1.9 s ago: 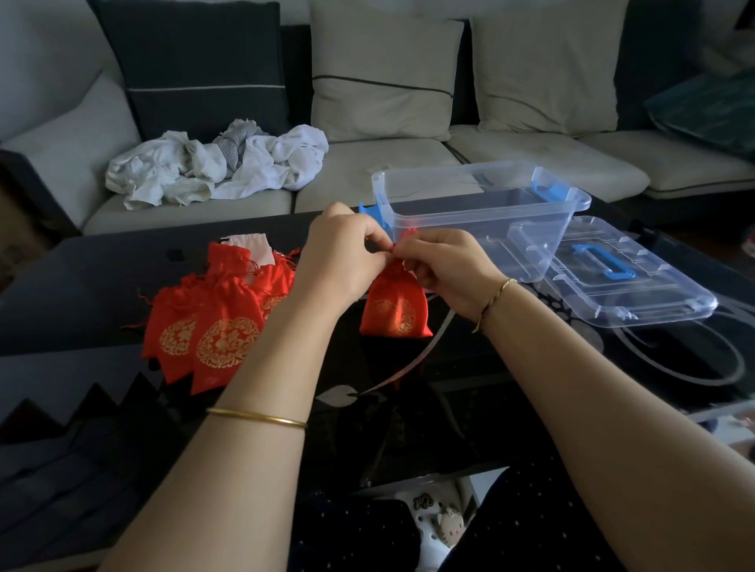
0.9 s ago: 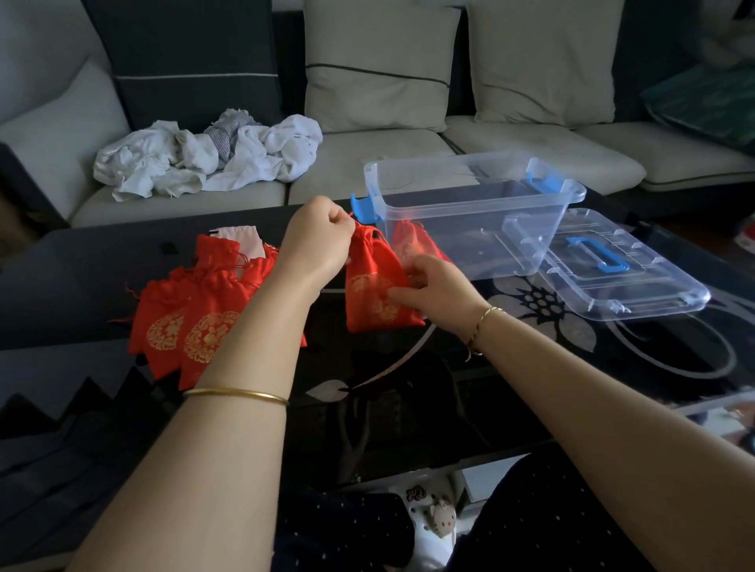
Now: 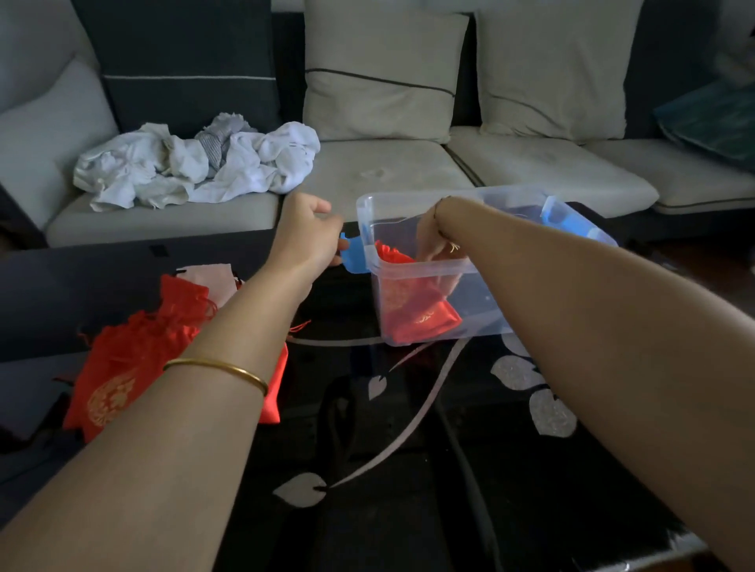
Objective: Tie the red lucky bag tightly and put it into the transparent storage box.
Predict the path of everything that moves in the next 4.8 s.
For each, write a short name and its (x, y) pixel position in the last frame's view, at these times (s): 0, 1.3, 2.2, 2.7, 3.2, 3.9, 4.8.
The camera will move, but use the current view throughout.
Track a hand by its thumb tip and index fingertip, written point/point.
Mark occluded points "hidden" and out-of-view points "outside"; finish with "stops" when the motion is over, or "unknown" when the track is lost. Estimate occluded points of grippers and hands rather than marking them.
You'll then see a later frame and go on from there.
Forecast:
red lucky bag with gold emblem: (415, 292) (413, 307) stops
red lucky bag with gold emblem: (153, 342) (243, 381) (384, 358) (382, 359) (378, 361) (379, 394) (367, 396)
left hand: (332, 214)/(327, 202) (203, 285)/(214, 300) (356, 326)/(359, 311) (297, 308)/(301, 317) (263, 303)/(266, 310) (390, 298)/(397, 284) (378, 292)/(382, 290)
right hand: (417, 259)/(431, 256) (260, 358)/(257, 347) (430, 325)/(428, 330) (466, 315)/(457, 319) (476, 301)/(488, 316) (405, 226)/(389, 271) (399, 319)/(414, 351)

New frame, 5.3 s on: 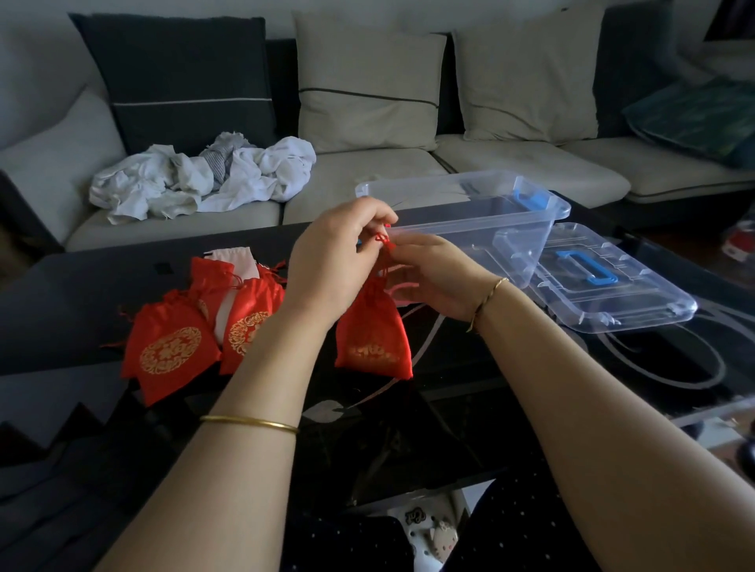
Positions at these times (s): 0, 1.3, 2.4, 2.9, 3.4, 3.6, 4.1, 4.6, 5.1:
red lucky bag with gold emblem: (373, 333) (380, 317) (386, 323) (378, 319) (383, 311) (385, 312) (383, 309) (376, 307) (393, 258)
left hand: (376, 234)/(393, 217) (321, 220)/(327, 239) (373, 242)/(375, 252) (370, 250)/(369, 260) (375, 251)/(385, 248) (382, 257)/(381, 251) (356, 251)/(350, 257) (354, 245)/(356, 267) (345, 195)/(351, 198)
right hand: (379, 251)/(367, 256) (432, 225)/(431, 244) (375, 273)/(378, 260) (373, 262)/(370, 257) (383, 259)/(388, 273) (386, 257)/(387, 271) (411, 261)/(412, 265) (391, 286)/(399, 271) (414, 243)/(414, 245)

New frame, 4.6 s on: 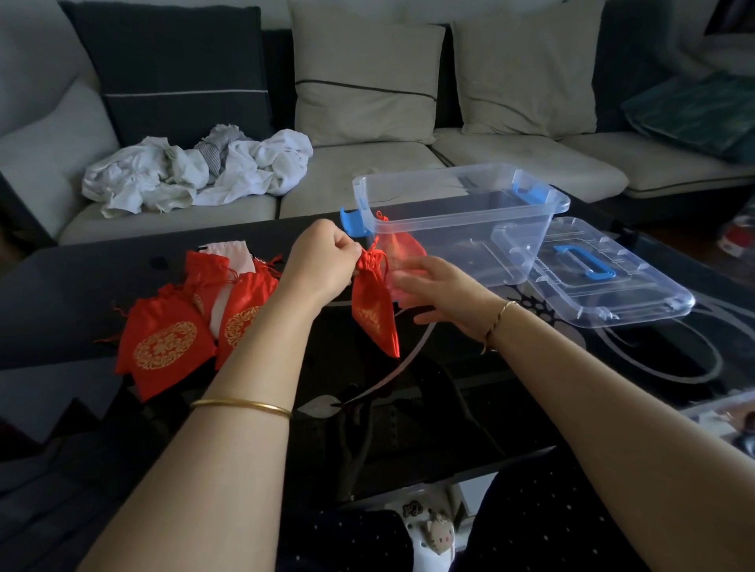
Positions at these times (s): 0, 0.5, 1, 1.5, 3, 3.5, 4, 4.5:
red lucky bag with gold emblem: (374, 302) (391, 252) (397, 201) (403, 239) stops
red lucky bag with gold emblem: (244, 314) (244, 314) (244, 314) (244, 314) (358, 309) stops
left hand: (351, 239)/(354, 261) (343, 188)/(348, 191) (336, 185)/(344, 183) (321, 198)/(327, 195) (334, 271)/(341, 261) (336, 274)/(344, 262) (307, 276)/(315, 274) (271, 254)/(288, 274)
right hand: (388, 281)/(397, 266) (412, 237)/(412, 239) (410, 204)/(413, 203) (420, 222)/(431, 222) (404, 278)/(399, 261) (413, 268)/(403, 261) (421, 251)/(419, 266) (425, 238)/(426, 258)

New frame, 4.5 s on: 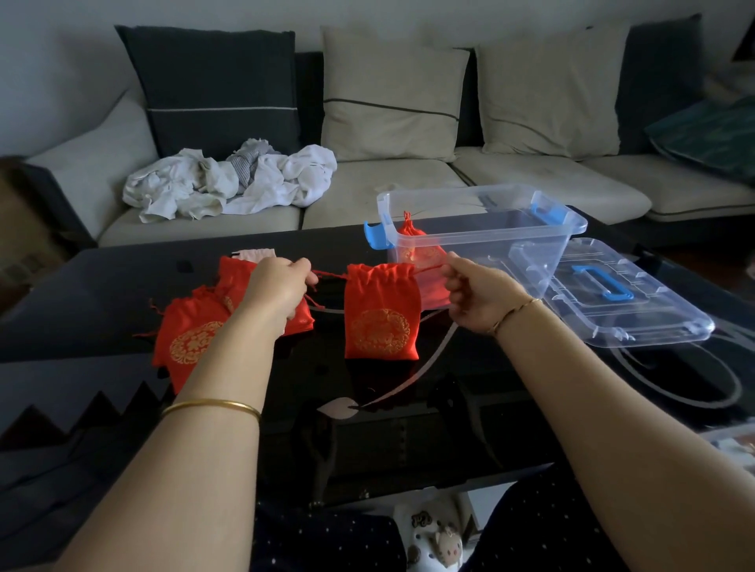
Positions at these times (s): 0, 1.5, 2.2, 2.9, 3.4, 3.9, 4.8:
red lucky bag with gold emblem: (382, 313) (380, 338) (375, 338) (391, 310) (392, 336) (389, 331) (379, 328)
left hand: (300, 262)/(315, 281) (383, 234)/(390, 234) (383, 235)/(397, 211) (328, 233)/(343, 248) (394, 257)/(395, 264) (388, 251)/(388, 258) (367, 251)/(376, 256)
right hand: (445, 253)/(445, 272) (398, 225)/(404, 253) (384, 254)/(377, 263) (423, 230)/(422, 250) (430, 212)/(420, 238) (404, 253)/(397, 252) (382, 267)/(378, 268)

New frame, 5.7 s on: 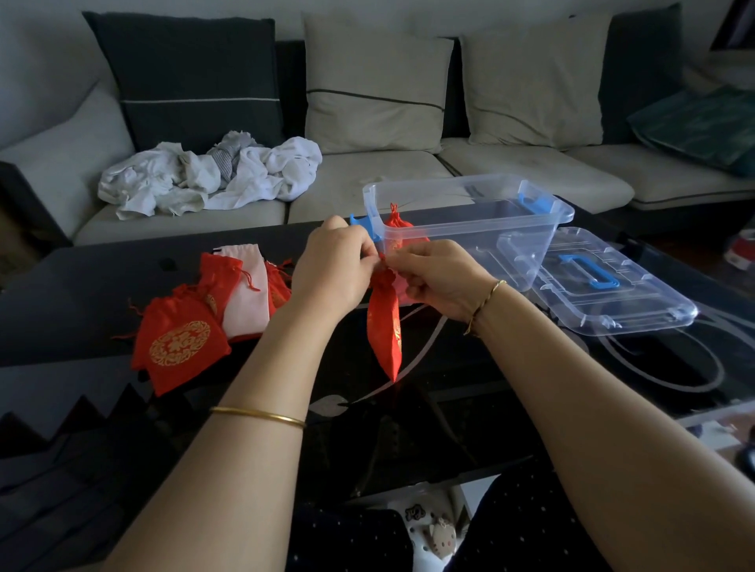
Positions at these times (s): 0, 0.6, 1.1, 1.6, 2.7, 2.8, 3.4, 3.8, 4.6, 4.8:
red lucky bag with gold emblem: (385, 322) (377, 310) (391, 298) (422, 160) (405, 229) stops
red lucky bag with gold emblem: (179, 340) (179, 340) (179, 340) (179, 340) (179, 340) (163, 341) (252, 315) (310, 320) (359, 318) (359, 319)
pile of red and pink drawstring bags: (230, 285) (230, 285) (230, 285) (230, 285) (230, 285) (226, 282) (233, 271) (246, 279) stops
left hand: (373, 251)/(370, 255) (345, 245)/(351, 251) (346, 231)/(357, 235) (353, 177)/(360, 176) (228, 269)/(226, 263) (197, 284)/(190, 276) (258, 332)/(246, 318) (285, 315)/(272, 315) (346, 281)/(350, 275) (346, 282)/(350, 276)
right hand: (386, 258)/(384, 270) (411, 282)/(400, 282) (413, 292)/(412, 289) (432, 148)/(438, 153) (315, 234)/(309, 228) (286, 283)/(278, 281) (280, 320)/(290, 310) (345, 322)/(343, 313) (405, 290)/(397, 276) (398, 286)/(399, 288)

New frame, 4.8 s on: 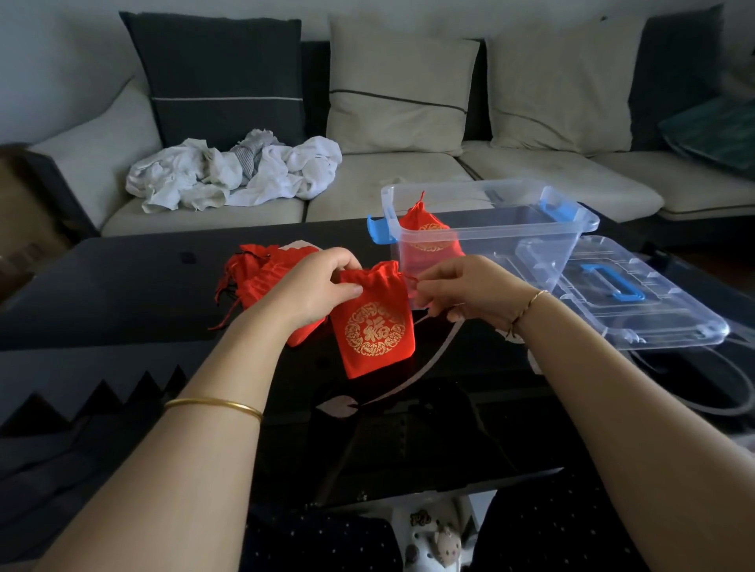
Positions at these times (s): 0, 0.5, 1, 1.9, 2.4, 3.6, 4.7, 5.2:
red lucky bag with gold emblem: (373, 321) (399, 320) (401, 302) (411, 333) (399, 327) (400, 340) (396, 295) (407, 306)
left hand: (362, 283)/(366, 277) (346, 291)/(351, 289) (323, 260)/(329, 282) (402, 244)/(408, 241) (403, 241)/(409, 244) (392, 238)/(410, 210) (337, 242)/(355, 253) (326, 245)/(347, 246)
right hand: (414, 289)/(414, 291) (440, 261)/(434, 272) (458, 258)/(455, 270) (413, 202)/(401, 226) (409, 224)/(401, 251) (392, 252)/(383, 259) (444, 228)/(448, 247) (436, 244)/(432, 260)

